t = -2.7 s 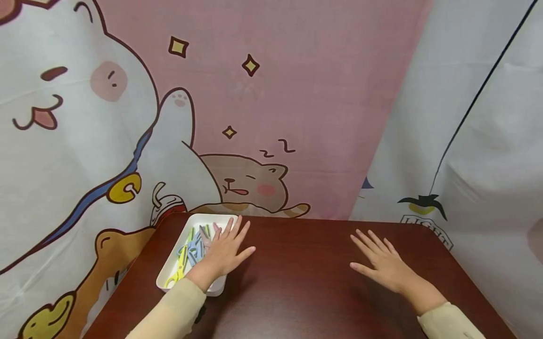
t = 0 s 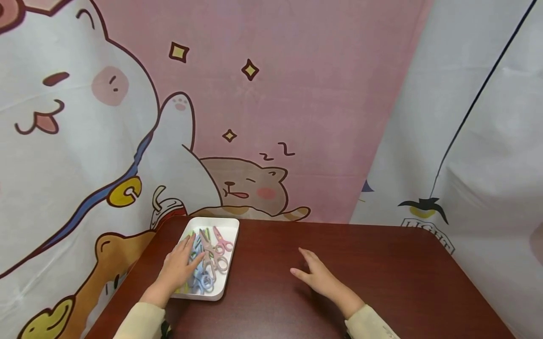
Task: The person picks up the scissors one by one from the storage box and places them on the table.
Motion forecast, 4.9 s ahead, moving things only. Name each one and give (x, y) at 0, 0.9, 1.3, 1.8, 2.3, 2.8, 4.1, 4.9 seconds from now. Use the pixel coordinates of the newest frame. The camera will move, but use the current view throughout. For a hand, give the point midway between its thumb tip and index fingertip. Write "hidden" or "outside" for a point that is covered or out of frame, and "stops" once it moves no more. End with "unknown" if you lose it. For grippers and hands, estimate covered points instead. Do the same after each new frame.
white plastic storage tray: (201, 259) (201, 259) (201, 259) (200, 259) (200, 258) (200, 258) (210, 259) (221, 260)
large dusty pink scissors: (212, 253) (212, 253) (212, 253) (212, 253) (214, 254) (214, 253) (225, 254) (235, 255)
light blue scissors: (201, 276) (201, 276) (201, 276) (201, 276) (200, 275) (201, 275) (210, 276) (223, 277)
left hand: (204, 245) (178, 256) (175, 262) (172, 265) (172, 265) (172, 265) (183, 266) (195, 268)
right hand: (300, 260) (273, 264) (258, 268) (239, 272) (230, 272) (233, 271) (245, 272) (257, 273)

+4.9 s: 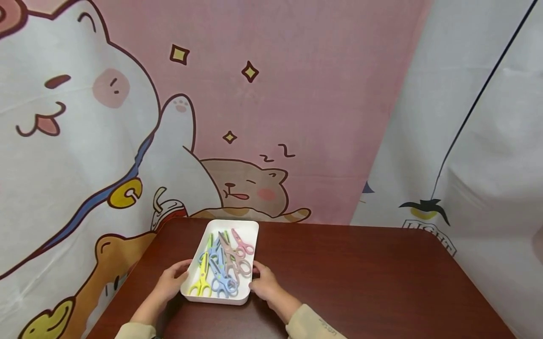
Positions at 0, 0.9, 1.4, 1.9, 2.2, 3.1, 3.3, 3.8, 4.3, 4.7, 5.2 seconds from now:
white plastic storage tray: (221, 262) (234, 262) (243, 264) (251, 264) (257, 264) (268, 264) (271, 265) (279, 265) (286, 265) (292, 265) (297, 265)
large dusty pink scissors: (233, 256) (246, 257) (254, 258) (262, 259) (267, 258) (276, 259) (279, 259) (286, 260) (293, 259) (297, 261) (303, 260)
light blue scissors: (223, 279) (237, 279) (246, 281) (255, 281) (261, 281) (272, 282) (275, 282) (282, 283) (291, 283) (296, 283) (302, 284)
left hand: (195, 269) (207, 269) (217, 269) (226, 269) (232, 269) (243, 270) (245, 270) (252, 271) (260, 271) (266, 272) (271, 273)
right hand: (257, 275) (270, 276) (279, 277) (288, 278) (295, 279) (306, 279) (308, 279) (316, 279) (324, 279) (329, 279) (335, 279)

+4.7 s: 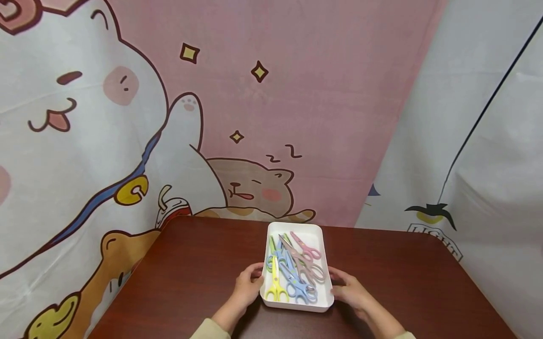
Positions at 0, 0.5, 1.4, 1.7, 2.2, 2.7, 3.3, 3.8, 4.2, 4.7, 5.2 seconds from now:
large dusty pink scissors: (303, 262) (308, 261) (308, 260) (308, 260) (308, 260) (308, 260) (308, 260) (303, 257) (302, 256) (301, 249) (304, 242)
left hand: (270, 273) (275, 273) (287, 271) (292, 278) stops
right hand: (334, 281) (340, 282) (341, 282) (341, 282) (340, 279) (318, 266) (313, 267) (314, 271) (313, 271) (315, 265) (313, 256)

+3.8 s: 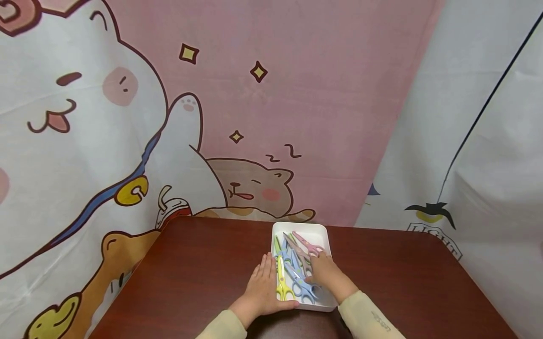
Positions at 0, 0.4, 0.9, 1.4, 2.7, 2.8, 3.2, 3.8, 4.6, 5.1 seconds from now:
large dusty pink scissors: (303, 256) (302, 256) (301, 249) (304, 241) (319, 237) (321, 237) (329, 239) (337, 239) (345, 242) (346, 244)
right hand: (314, 271) (313, 271) (315, 265) (313, 255) (328, 249) (329, 249) (337, 251) (345, 251) (355, 255) (357, 258)

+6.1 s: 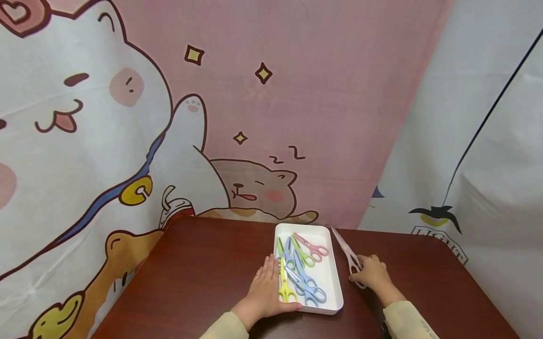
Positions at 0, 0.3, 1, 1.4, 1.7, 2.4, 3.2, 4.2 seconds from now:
right hand: (361, 268) (360, 268) (360, 269) (359, 269) (356, 263) (352, 250) (322, 264) (313, 296)

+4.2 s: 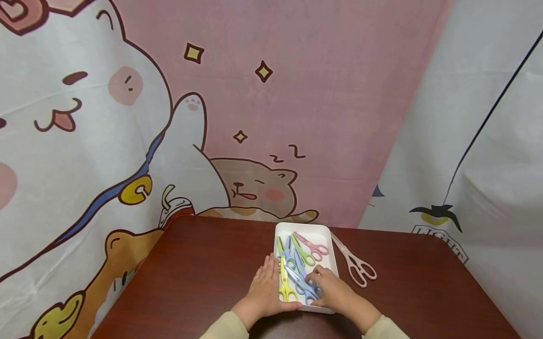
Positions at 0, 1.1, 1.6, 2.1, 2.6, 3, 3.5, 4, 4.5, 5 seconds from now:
light blue scissors: (308, 286) (309, 280) (310, 271) (316, 263) (322, 257) (330, 255) (341, 253) (352, 253) (361, 252) (369, 253)
right hand: (314, 295) (322, 289) (324, 279) (326, 271) (331, 265) (338, 262) (349, 260) (361, 262) (369, 261) (377, 262)

